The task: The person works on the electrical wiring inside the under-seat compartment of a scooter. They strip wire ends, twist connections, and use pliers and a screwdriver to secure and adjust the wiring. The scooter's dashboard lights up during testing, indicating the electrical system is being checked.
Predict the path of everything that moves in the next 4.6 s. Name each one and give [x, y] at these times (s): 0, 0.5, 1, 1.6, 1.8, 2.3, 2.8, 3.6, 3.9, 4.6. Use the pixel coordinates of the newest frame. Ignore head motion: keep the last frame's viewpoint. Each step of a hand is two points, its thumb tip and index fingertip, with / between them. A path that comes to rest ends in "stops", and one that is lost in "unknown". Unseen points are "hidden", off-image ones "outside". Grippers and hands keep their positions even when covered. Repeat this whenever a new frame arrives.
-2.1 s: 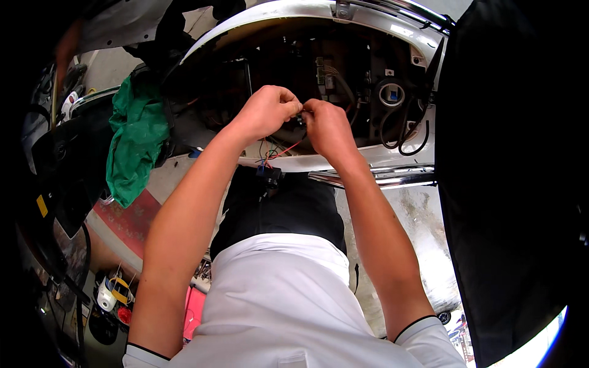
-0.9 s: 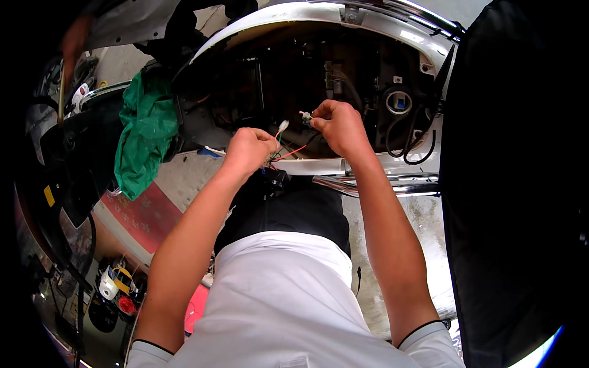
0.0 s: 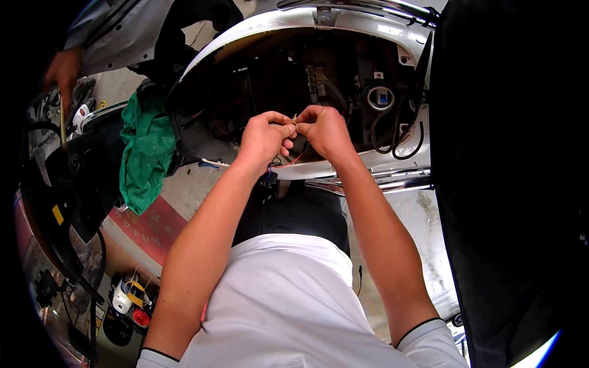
colored wire bundle with black module: [279, 165] [278, 164] [277, 164] [299, 127] [302, 136] [298, 160] [292, 163] [278, 161] stops
right hand: [298, 126]/[301, 123] [297, 126]/[299, 123] [301, 120]/[300, 121] [304, 117]/[303, 119] stops

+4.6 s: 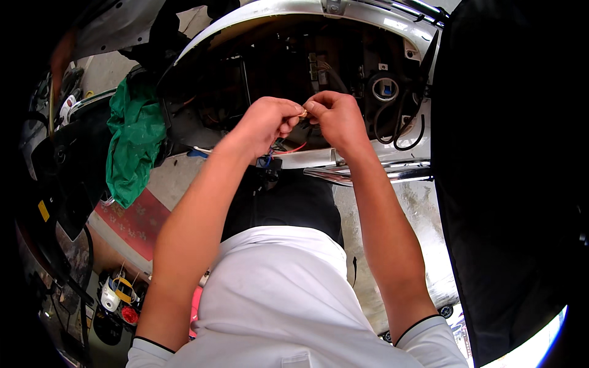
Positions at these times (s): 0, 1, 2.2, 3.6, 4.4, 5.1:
large black scissors: [415, 96] [415, 96] [428, 123] [317, 169] [311, 163] [377, 153]
small white wire connector: hidden [290, 111] hidden [272, 113] [275, 114] hidden
left hand: [299, 110]/[303, 115] [268, 140]/[257, 135] [277, 115]/[274, 115] [274, 122]/[277, 105] [279, 122]/[277, 102] [291, 117]/[287, 111]
right hand: [308, 104]/[309, 106] [311, 121]/[313, 121] [412, 144]/[424, 126] [327, 190]/[316, 206] [307, 178]/[312, 192] [369, 177]/[364, 184]

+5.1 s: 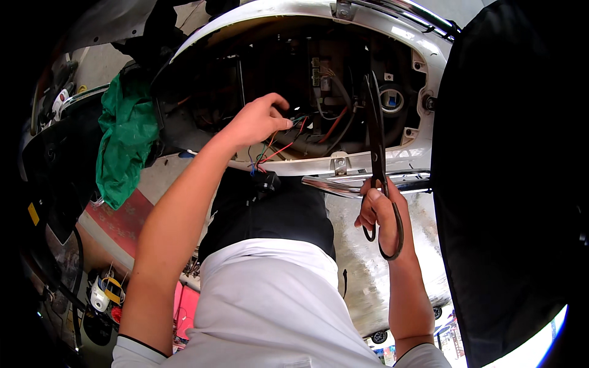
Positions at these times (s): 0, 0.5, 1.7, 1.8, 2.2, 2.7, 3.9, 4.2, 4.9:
large black scissors: [379, 166] [371, 174] [367, 167] [366, 164] [371, 157] [368, 156] [365, 157] [384, 133] [423, 106]
colored wire bundle with black module: [271, 153] [273, 151] [269, 181] [270, 181] [286, 154] [286, 154] [286, 157] [299, 156] [273, 152]
left hand: [290, 122]/[286, 116] [288, 100]/[286, 99] [325, 108]/[326, 101] [327, 107]/[327, 96] [329, 107]/[333, 107] [329, 106]/[335, 109] [343, 109]/[332, 110] [340, 109]/[326, 120] [251, 133]/[239, 138]
right hand: [371, 191]/[365, 196] [361, 203]/[358, 205] [365, 198]/[385, 192] [365, 195]/[384, 188] [370, 186]/[390, 181] [369, 185]/[387, 179] [363, 184]/[381, 176] [373, 159]/[388, 156] [407, 132]/[431, 120]

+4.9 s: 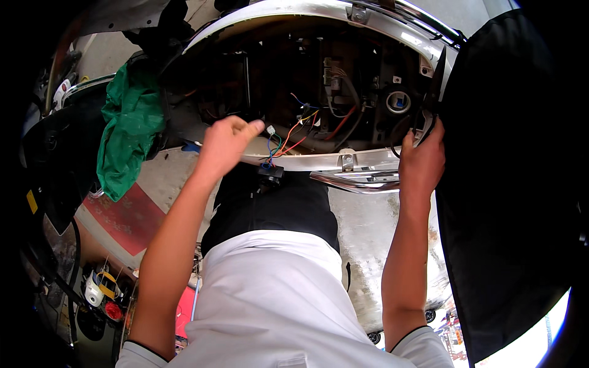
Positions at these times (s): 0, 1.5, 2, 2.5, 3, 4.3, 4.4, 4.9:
colored wire bundle with black module: [281, 147] [278, 150] [278, 151] [281, 149] [282, 148] [289, 146] [289, 146] [292, 151]
left hand: [261, 127]/[247, 132] [293, 116]/[292, 114] [293, 115]/[293, 115] [292, 108]/[296, 111] [296, 104]/[299, 110] [306, 112]/[308, 110] [307, 114]/[309, 111] [308, 109]/[305, 105]
right hand: [412, 132]/[434, 122] [299, 115]/[299, 112] [300, 117]/[300, 113] [301, 105]/[302, 108] [304, 102]/[304, 106] [325, 110]/[323, 105] [323, 109]/[321, 104] [315, 108]/[314, 109]

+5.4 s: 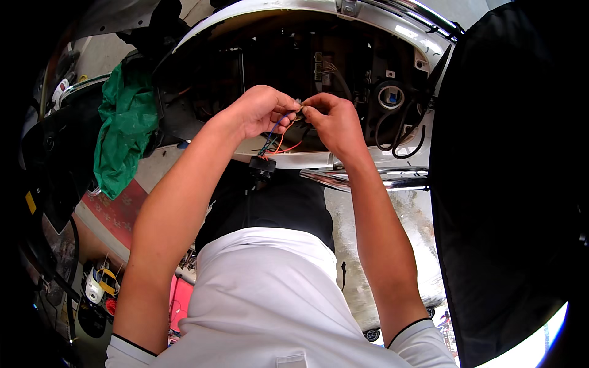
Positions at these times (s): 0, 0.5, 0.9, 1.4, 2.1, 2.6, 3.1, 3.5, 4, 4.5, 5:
large black scissors: [419, 106] [419, 106] [419, 106] [419, 106] [419, 106] [419, 106] [419, 106] [419, 106] [419, 106] [426, 115] [314, 164]
small white wire connector: hidden hidden hidden hidden hidden [297, 103] [297, 103] [289, 110] [284, 88] [270, 98] [272, 88]
left hand: [296, 106]/[298, 108] [296, 109]/[298, 100] [298, 112]/[301, 104] [301, 110]/[301, 112] [297, 104]/[297, 112] [295, 121]/[295, 126] [283, 101]/[283, 107] [291, 119]/[294, 112] [293, 95]/[293, 87] [272, 101]/[275, 95] [275, 92]/[277, 87]
right hand: [306, 109]/[306, 106] [309, 106]/[309, 108] [311, 105]/[308, 108] [311, 102]/[308, 100] [314, 112]/[313, 110] [315, 134]/[313, 128] [312, 135]/[311, 130] [308, 133]/[309, 127] [377, 128]/[386, 118] [404, 144]/[429, 131] [314, 184]/[304, 201]

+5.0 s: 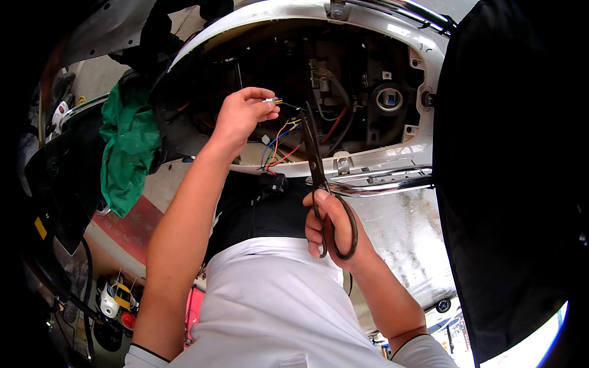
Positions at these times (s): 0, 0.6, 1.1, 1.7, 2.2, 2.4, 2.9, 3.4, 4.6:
large black scissors: [318, 175] [300, 159] [299, 160] [302, 171] [368, 171] [377, 169] [368, 157] [359, 151] [362, 147]
small white wire connector: [270, 100] [273, 108] [271, 110] [178, 166] hidden hidden hidden hidden hidden
left hand: [273, 103]/[274, 97] [276, 107]/[279, 102] [268, 107]/[270, 102] [184, 164]/[182, 162] [238, 126]/[237, 115] [277, 119]/[276, 116] [314, 92]/[314, 95] [316, 95]/[319, 93] [336, 105]/[324, 111]
right hand: [319, 194]/[311, 210] [293, 162]/[290, 186] [293, 163]/[290, 185] [316, 188]/[311, 203] [357, 214]/[385, 206] [367, 214]/[395, 203] [368, 190]/[393, 185] [361, 179]/[384, 178] [361, 173]/[380, 173]

